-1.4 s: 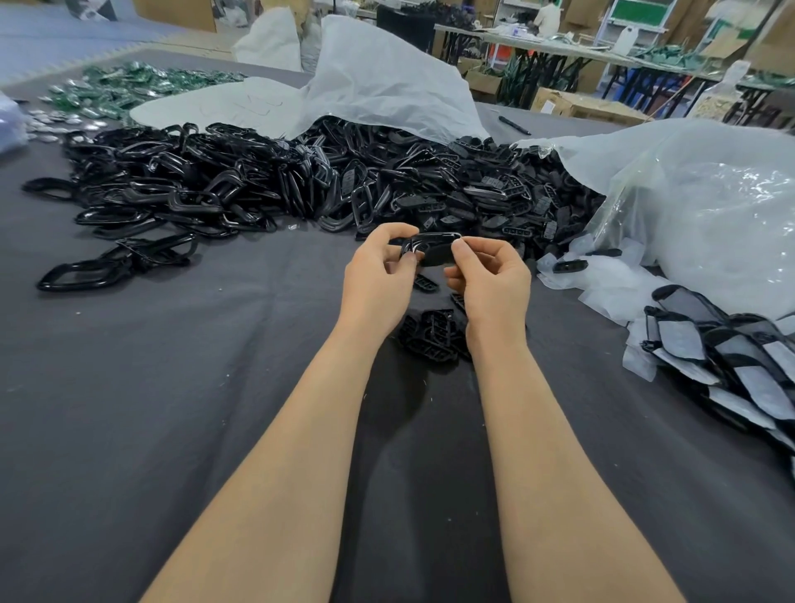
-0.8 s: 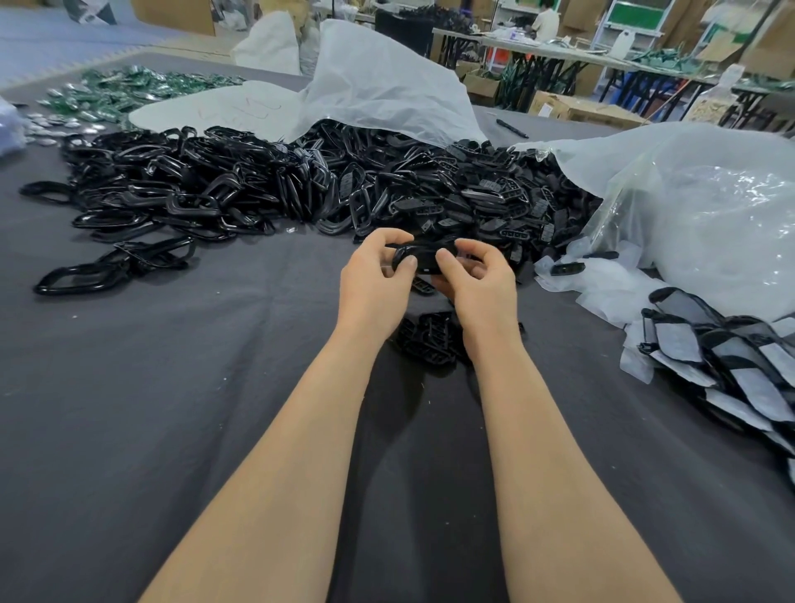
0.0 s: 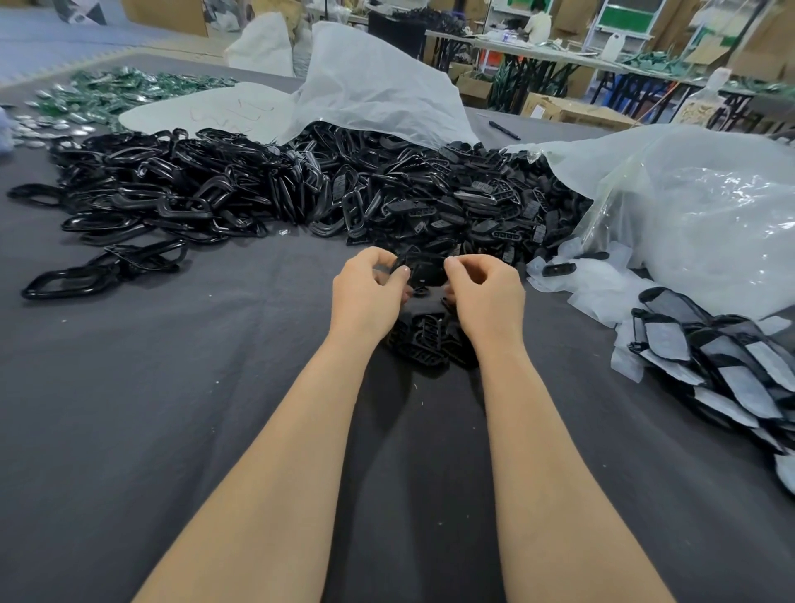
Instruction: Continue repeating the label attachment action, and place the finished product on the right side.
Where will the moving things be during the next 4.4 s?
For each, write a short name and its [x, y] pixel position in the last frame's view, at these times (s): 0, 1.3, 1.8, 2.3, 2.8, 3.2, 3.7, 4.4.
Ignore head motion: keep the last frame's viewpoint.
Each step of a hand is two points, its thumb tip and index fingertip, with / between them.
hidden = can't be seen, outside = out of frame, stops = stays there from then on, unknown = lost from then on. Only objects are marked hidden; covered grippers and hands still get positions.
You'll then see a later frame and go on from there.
black oval plastic buckle: [422, 269] [414, 264] [414, 264] [414, 262] [407, 257] [400, 260] [413, 255] [424, 257]
translucent white label: hidden hidden hidden [501, 260] [452, 239] [405, 261] [419, 257] [426, 258]
left hand: [403, 267]/[404, 267] [392, 261]/[395, 262] [393, 260]/[395, 262] [392, 258]/[394, 260] [389, 255]/[389, 254] [390, 261]/[399, 254] [398, 252]/[401, 251] [401, 255]/[406, 255]
right hand: [455, 257]/[448, 260] [512, 291]/[542, 286] [500, 282]/[545, 284] [506, 270]/[517, 249] [468, 247]/[469, 240] [423, 258]/[419, 256] [439, 250]/[438, 251] [438, 253]/[443, 246]

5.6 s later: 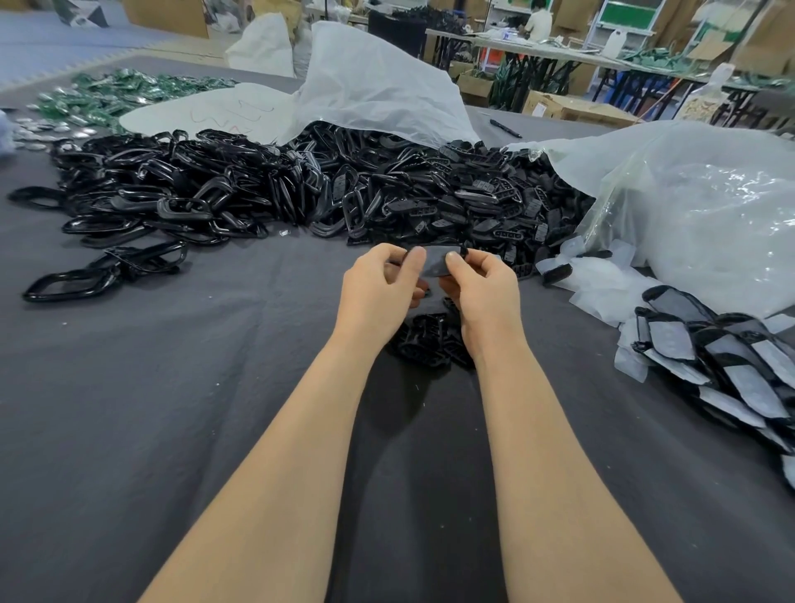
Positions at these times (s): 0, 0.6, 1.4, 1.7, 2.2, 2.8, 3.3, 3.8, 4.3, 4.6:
black oval plastic buckle: [432, 260] [427, 259] [415, 252] [409, 252] [413, 251] [398, 251] [391, 250] [421, 252] stops
translucent white label: [434, 261] [427, 260] [417, 251] [411, 250] [416, 249] [404, 246] [395, 245] [425, 252] [422, 256] [421, 259]
left hand: [417, 246]/[419, 261] [417, 261]/[412, 259] [411, 259]/[408, 252] [410, 258]/[407, 253] [410, 256]/[407, 253] [402, 254]/[397, 250] [395, 249]/[391, 246] [417, 256]/[417, 256] stops
right hand: [447, 255]/[448, 253] [441, 256]/[442, 257] [438, 249]/[442, 239] [422, 251]/[427, 249] [434, 247]/[441, 237] [423, 249]/[427, 239] [414, 250]/[408, 248] [442, 247]/[444, 251] [434, 251]/[445, 246] [435, 255]/[438, 252]

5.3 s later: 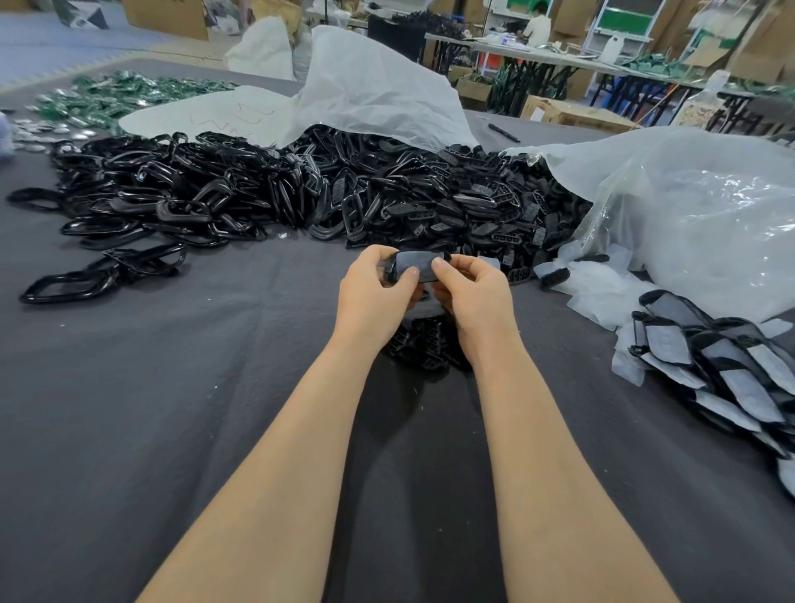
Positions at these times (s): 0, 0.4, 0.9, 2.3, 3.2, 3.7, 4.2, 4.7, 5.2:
black oval plastic buckle: [416, 266] [415, 264] [417, 267] [400, 259] [391, 263] [399, 263] [411, 263] [414, 271] [416, 270]
translucent white label: [417, 266] [416, 264] [418, 267] [401, 258] [394, 260] [402, 259] [412, 261] [417, 272] [418, 272]
left hand: [414, 265]/[409, 254] [408, 259]/[410, 248] [414, 260]/[410, 252] [405, 255]/[409, 252] [402, 252]/[405, 253] [408, 253]/[411, 252] [416, 262]/[425, 257] stops
right hand: [433, 261]/[431, 262] [433, 255]/[436, 255] [433, 260]/[431, 264] [420, 259]/[419, 254] [415, 261]/[411, 256] [421, 251]/[418, 255] [431, 257]/[433, 257] [430, 263]/[419, 268] [429, 262]/[418, 260]

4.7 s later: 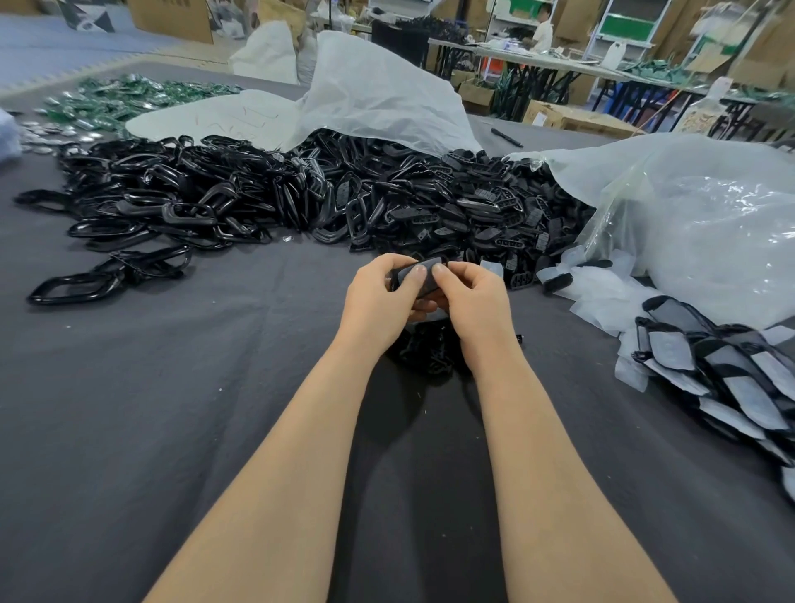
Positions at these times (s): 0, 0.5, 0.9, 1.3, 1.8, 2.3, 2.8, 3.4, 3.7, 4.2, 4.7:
left hand: [419, 267]/[427, 264] [416, 265]/[428, 264] [414, 269]/[427, 269] [419, 268]/[421, 270] [408, 267]/[418, 257] [415, 275]/[424, 252] [411, 277]/[416, 248] [400, 274]/[411, 246] [412, 275]/[410, 249] [406, 275]/[411, 248] [406, 268]/[413, 256]
right hand: [435, 268]/[424, 273] [433, 267]/[423, 265] [438, 267]/[422, 266] [429, 267]/[420, 261] [439, 264]/[436, 258] [441, 263]/[442, 257] [439, 272]/[435, 267] [437, 274]/[432, 262] [440, 274]/[430, 268] [438, 270]/[439, 264] [445, 268]/[444, 269]

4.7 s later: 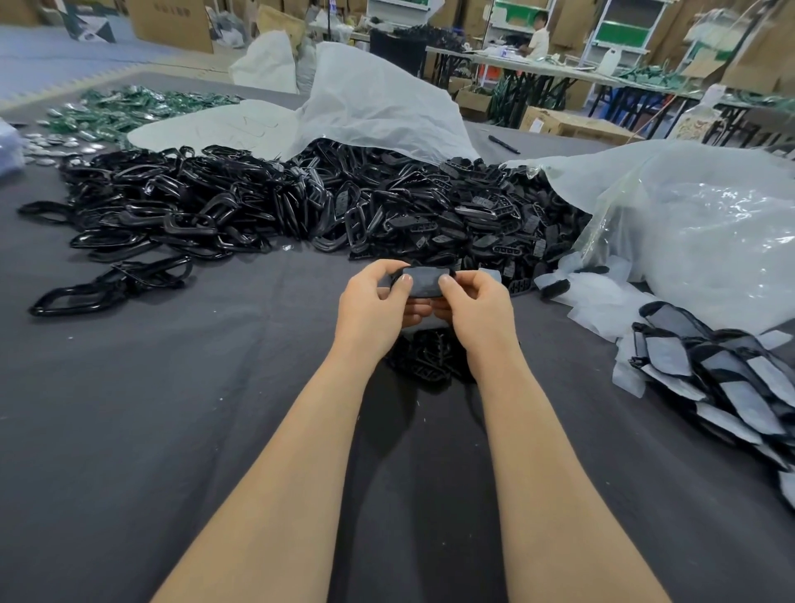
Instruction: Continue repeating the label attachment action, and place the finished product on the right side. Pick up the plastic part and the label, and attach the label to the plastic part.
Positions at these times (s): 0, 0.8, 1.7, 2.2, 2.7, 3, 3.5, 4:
black oval plastic buckle: [422, 281] [743, 353] hidden hidden hidden hidden hidden hidden
translucent white label: [424, 281] [744, 356] hidden hidden hidden hidden hidden hidden
translucent white label: [491, 276] [491, 276] [491, 276] [491, 276] [491, 276] [485, 284] [476, 297] [493, 311]
black oval plastic buckle frame: hidden hidden hidden hidden [392, 231] [393, 267] [365, 276] [358, 272]
left hand: [405, 277]/[412, 265] [719, 335]/[690, 320] [356, 246]/[352, 237] [313, 243]/[309, 235] [373, 233]/[383, 243] [373, 274]/[386, 275] [348, 263]/[363, 268] [342, 262]/[348, 256]
right hand: [444, 275]/[443, 276] [780, 367]/[784, 374] [383, 261]/[376, 253] [337, 256]/[349, 234] [392, 238]/[412, 209] [466, 269]/[464, 261] [491, 299]/[488, 289] [416, 287]/[416, 292]

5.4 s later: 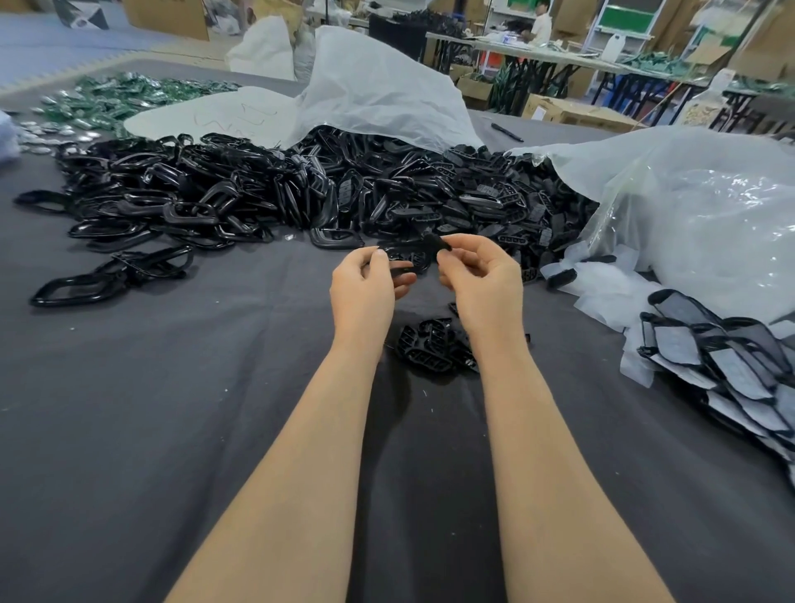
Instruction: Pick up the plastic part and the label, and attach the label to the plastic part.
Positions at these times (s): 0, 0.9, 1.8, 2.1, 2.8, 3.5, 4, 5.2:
translucent white label: hidden hidden hidden hidden [489, 292] [481, 254] [459, 256] [466, 257]
black oval plastic buckle frame: [400, 257] [418, 259] [419, 258] [424, 262] [403, 261] stops
small black plastic insert: [434, 245] [423, 259] [423, 259] [426, 263] [407, 261] stops
left hand: [373, 253]/[387, 248] [410, 258]/[412, 250] [406, 243]/[419, 259] [410, 265]/[417, 262] [394, 259]/[388, 248] stops
right hand: [442, 253]/[436, 240] [435, 257]/[441, 249] [443, 256]/[445, 249] [443, 260]/[445, 255] [491, 288]/[501, 286] [478, 252]/[471, 250] [477, 257]/[472, 255] [462, 251]/[446, 242]

